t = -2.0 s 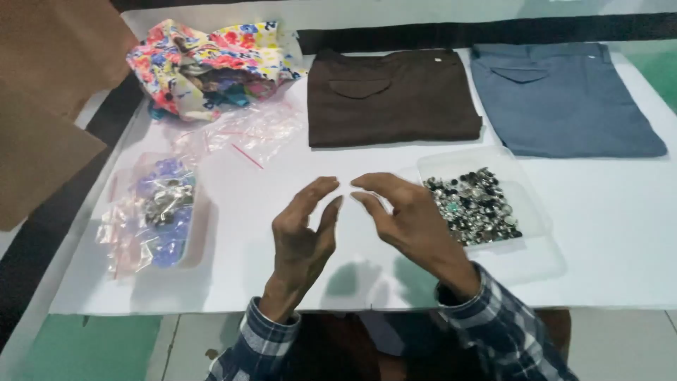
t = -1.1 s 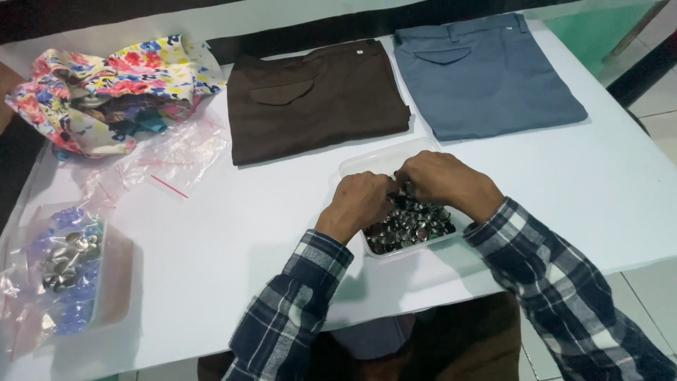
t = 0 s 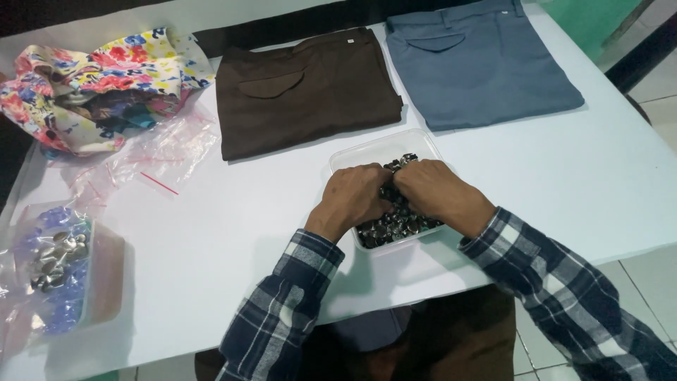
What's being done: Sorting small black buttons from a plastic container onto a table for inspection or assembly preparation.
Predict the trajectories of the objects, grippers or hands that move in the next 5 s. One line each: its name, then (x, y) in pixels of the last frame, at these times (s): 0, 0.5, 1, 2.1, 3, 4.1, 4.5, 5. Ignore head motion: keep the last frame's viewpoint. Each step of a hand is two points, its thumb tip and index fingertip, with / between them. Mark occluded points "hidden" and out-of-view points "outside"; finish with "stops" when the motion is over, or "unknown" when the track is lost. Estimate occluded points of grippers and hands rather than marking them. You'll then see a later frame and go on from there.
left hand: (383, 203)/(388, 187) (376, 191)/(381, 187) (389, 202)/(384, 190) (378, 187)/(386, 177) (384, 189)/(390, 180) (375, 173)/(388, 164) (373, 175)/(391, 166) (369, 163)/(374, 151)
right hand: (418, 191)/(412, 188) (421, 180)/(410, 178) (415, 192)/(404, 187) (409, 209)/(406, 199) (393, 183)/(384, 184) (404, 192)/(392, 178) (406, 189)/(393, 175) (398, 206)/(390, 201)

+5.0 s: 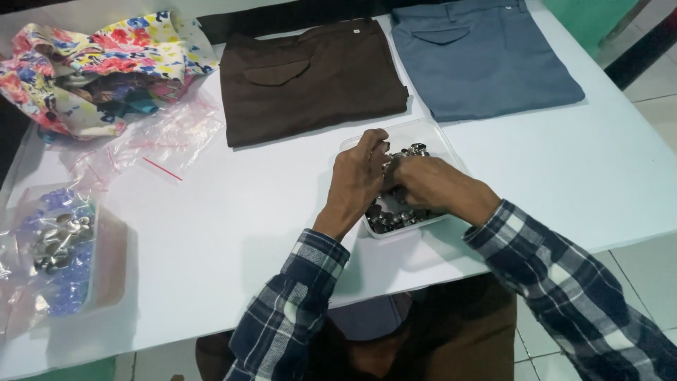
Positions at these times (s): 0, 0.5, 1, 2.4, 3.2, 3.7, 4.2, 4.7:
right hand: (406, 192)/(398, 188) (422, 169)/(407, 168) (408, 174)/(403, 171) (411, 181)/(399, 169) (404, 183)/(395, 174) (402, 167)/(395, 156) (406, 185)/(404, 184) (394, 194)/(396, 190)

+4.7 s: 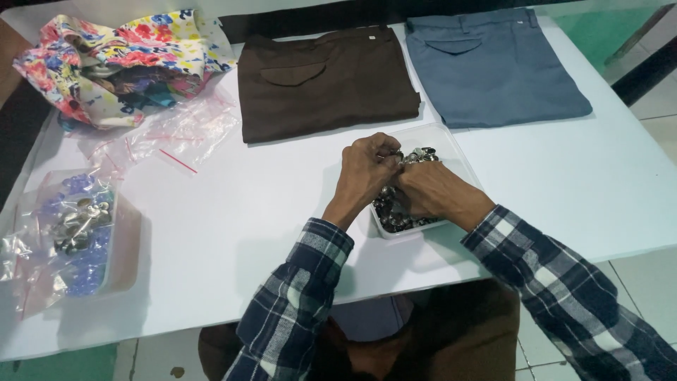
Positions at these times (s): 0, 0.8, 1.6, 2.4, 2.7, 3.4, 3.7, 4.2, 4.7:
small black button: hidden (407, 150) (413, 152) (383, 152) (296, 177) (302, 190) stops
left hand: (396, 160)/(399, 146) (405, 158)/(405, 142) (399, 156)/(404, 144) (378, 163)/(382, 146) (294, 186)/(292, 169) (284, 192)/(289, 184) (286, 201)/(290, 184) (292, 202)/(285, 181) (380, 192)/(390, 183)
right hand: (404, 195)/(406, 192) (412, 158)/(405, 143) (411, 159)/(411, 141) (388, 156)/(382, 143) (301, 181)/(290, 171) (301, 192)/(296, 183) (300, 196)/(298, 183) (300, 193)/(299, 175) (431, 174)/(420, 167)

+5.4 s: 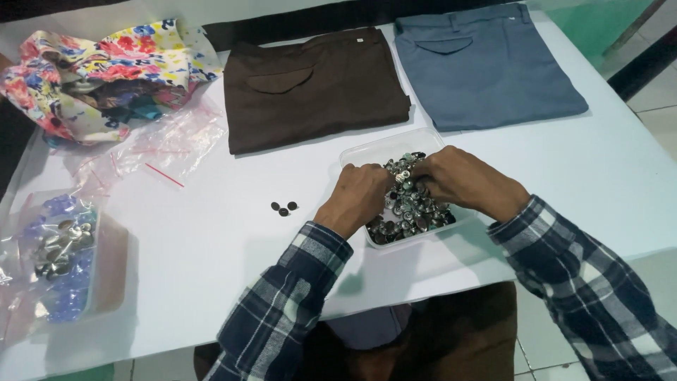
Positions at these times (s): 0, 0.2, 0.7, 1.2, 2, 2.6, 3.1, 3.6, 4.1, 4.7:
left hand: (375, 192)/(380, 195) (377, 186)/(386, 183) (383, 184)/(396, 174) (371, 159)/(376, 149) (380, 157)/(386, 150) (377, 159)/(383, 152) (375, 157)/(385, 144) (381, 169)/(392, 160) (385, 176)/(391, 166) (382, 174)/(388, 163)
right hand: (427, 183)/(419, 183) (425, 184)/(413, 182) (400, 185)/(388, 180) (383, 214)/(377, 212) (402, 202)/(392, 197) (402, 206)/(397, 200) (407, 204)/(400, 199) (401, 170)/(392, 159) (392, 173)/(383, 165) (420, 196)/(408, 197)

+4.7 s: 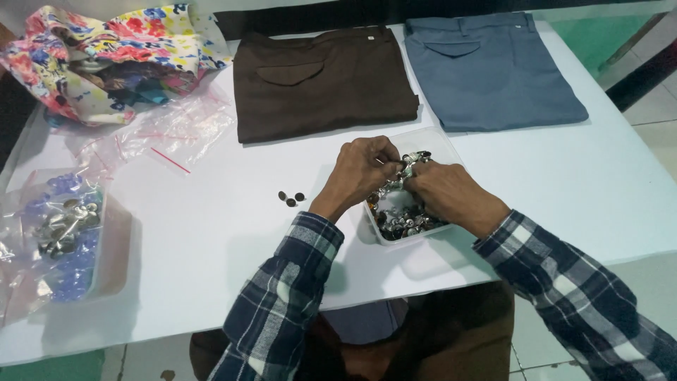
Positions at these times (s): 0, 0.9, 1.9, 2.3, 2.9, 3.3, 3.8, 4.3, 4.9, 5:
small black button: (401, 165) (399, 159) (284, 203) (285, 206) (278, 200) (283, 203) stops
small black button: hidden (404, 160) (291, 201) (299, 206) stops
left hand: (393, 168)/(400, 158) (398, 161)/(399, 151) (278, 209)/(278, 201) (276, 213)/(265, 194) (276, 208)/(271, 193) (276, 212)/(264, 193) (375, 185)/(376, 160) (377, 175)/(392, 172) (386, 171)/(393, 162) (390, 180)/(398, 165)
right hand: (428, 193)/(415, 193) (407, 167)/(400, 153) (290, 209)/(287, 203) (290, 213)/(296, 191) (293, 208)/(297, 190) (285, 218)/(292, 191) (392, 193)/(381, 186) (435, 176)/(423, 173) (408, 181)/(397, 172) (411, 174)/(398, 169)

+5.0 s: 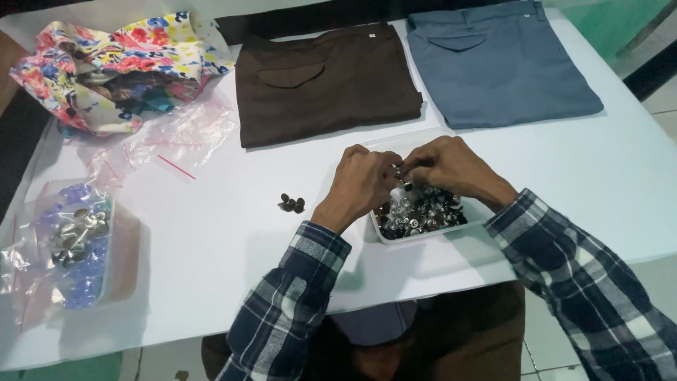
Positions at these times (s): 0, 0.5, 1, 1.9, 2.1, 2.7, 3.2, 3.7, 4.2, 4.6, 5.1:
left hand: (392, 181)/(400, 166) (386, 166)/(396, 156) (382, 161)/(394, 149) (386, 159)/(394, 145) (387, 166)/(396, 152) (378, 166)/(390, 151) (380, 167)/(390, 150) stops
right hand: (412, 175)/(399, 171) (409, 183)/(400, 178) (409, 192)/(398, 187) (396, 165)/(386, 159) (394, 166)/(388, 160) (416, 196)/(411, 194) (404, 179)/(394, 179) (407, 206)/(397, 195) (396, 208)/(389, 197) (410, 182)/(399, 176) (394, 194)/(391, 190)

